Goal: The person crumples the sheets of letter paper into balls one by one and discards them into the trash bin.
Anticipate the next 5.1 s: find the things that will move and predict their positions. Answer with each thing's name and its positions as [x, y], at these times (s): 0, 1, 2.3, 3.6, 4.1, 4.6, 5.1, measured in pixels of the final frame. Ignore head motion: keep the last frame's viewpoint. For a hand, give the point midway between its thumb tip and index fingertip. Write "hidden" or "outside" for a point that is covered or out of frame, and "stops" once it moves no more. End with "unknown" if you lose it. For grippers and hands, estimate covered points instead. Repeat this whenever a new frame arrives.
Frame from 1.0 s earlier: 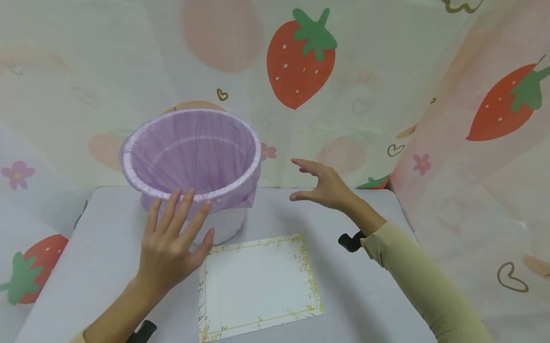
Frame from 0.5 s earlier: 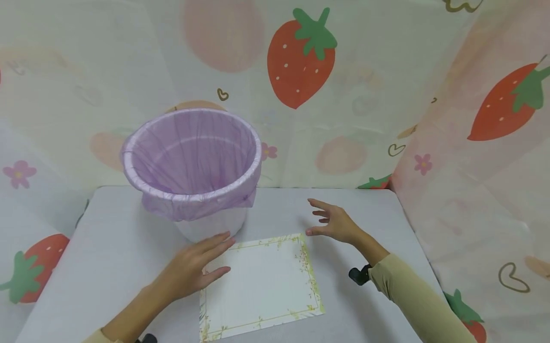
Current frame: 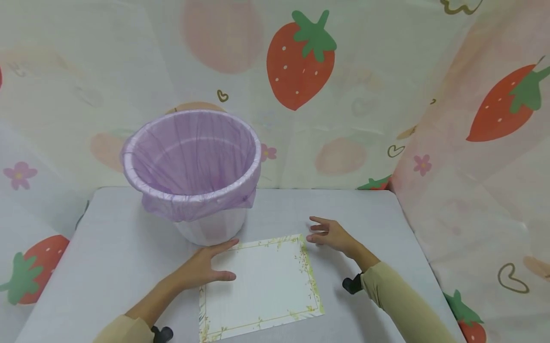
white letter paper with gold floral border: [259, 286] [257, 287] [276, 280] [282, 248] [285, 238] [290, 245] [290, 243]
left hand: [236, 251] [227, 255] [244, 241] [243, 233] [245, 233] [253, 232] [255, 226]
right hand: [303, 223] [298, 230] [302, 214] [335, 203] [326, 216] [321, 223] [322, 221]

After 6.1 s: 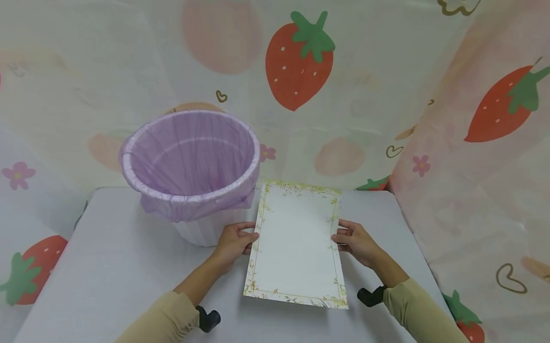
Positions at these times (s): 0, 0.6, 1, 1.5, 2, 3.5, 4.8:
white letter paper with gold floral border: [297, 242] [300, 232] [302, 250] [298, 261] [293, 265] [291, 263] [283, 248]
left hand: [257, 226] [256, 229] [257, 231] [259, 232] [257, 234] [267, 233] [275, 238]
right hand: [322, 225] [325, 232] [323, 229] [323, 232] [319, 233] [293, 234] [289, 216]

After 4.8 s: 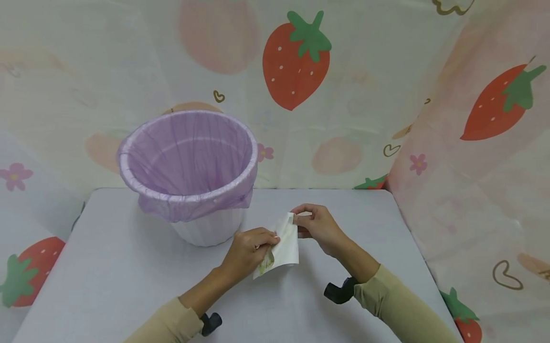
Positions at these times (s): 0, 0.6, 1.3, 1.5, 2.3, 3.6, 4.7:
white letter paper with gold floral border: [281, 247] [283, 240] [279, 236] [280, 237] [276, 242] [281, 248] [291, 250]
left hand: [274, 237] [280, 242] [278, 223] [279, 223] [275, 231] [271, 231] [284, 233]
right hand: [287, 215] [285, 215] [285, 212] [286, 214] [280, 221] [277, 227] [283, 228]

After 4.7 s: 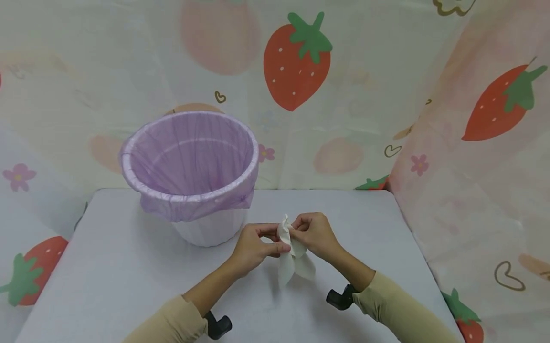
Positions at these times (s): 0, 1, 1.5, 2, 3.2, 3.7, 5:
white letter paper with gold floral border: [292, 251] [272, 251] [279, 250] [281, 250] [278, 246] [273, 245] [279, 244]
left hand: [285, 233] [271, 232] [273, 227] [276, 227] [276, 228] [270, 232] [274, 236]
right hand: [284, 228] [272, 240] [276, 238] [278, 237] [280, 225] [277, 226] [275, 233]

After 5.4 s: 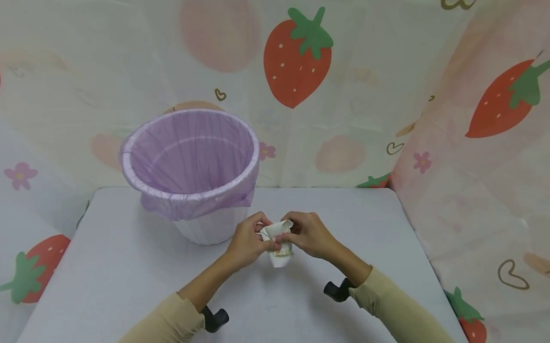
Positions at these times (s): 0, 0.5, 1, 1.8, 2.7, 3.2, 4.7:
white letter paper with gold floral border: [278, 242] [276, 237] [279, 238] [282, 242] [282, 239] [288, 236] [280, 234]
left hand: [274, 234] [269, 229] [271, 231] [275, 238] [275, 239] [286, 240] [280, 233]
right hand: [274, 231] [280, 219] [279, 226] [277, 229] [277, 236] [284, 236] [276, 232]

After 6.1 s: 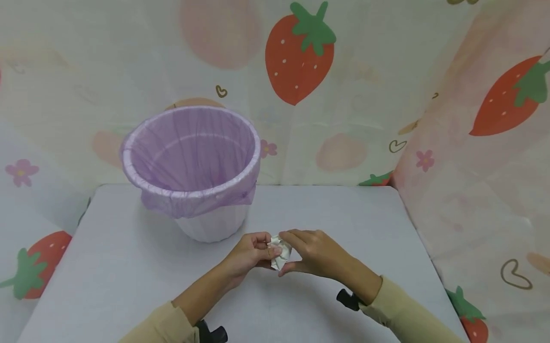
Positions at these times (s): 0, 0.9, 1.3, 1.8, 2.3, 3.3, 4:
white letter paper with gold floral border: [280, 252] [282, 241] [281, 241] [280, 244] [278, 245] [296, 213] [299, 163]
left hand: [276, 245] [279, 237] [281, 236] [279, 237] [279, 238] [257, 217] [170, 181]
right hand: [276, 250] [274, 241] [275, 241] [275, 243] [276, 245] [293, 214] [296, 170]

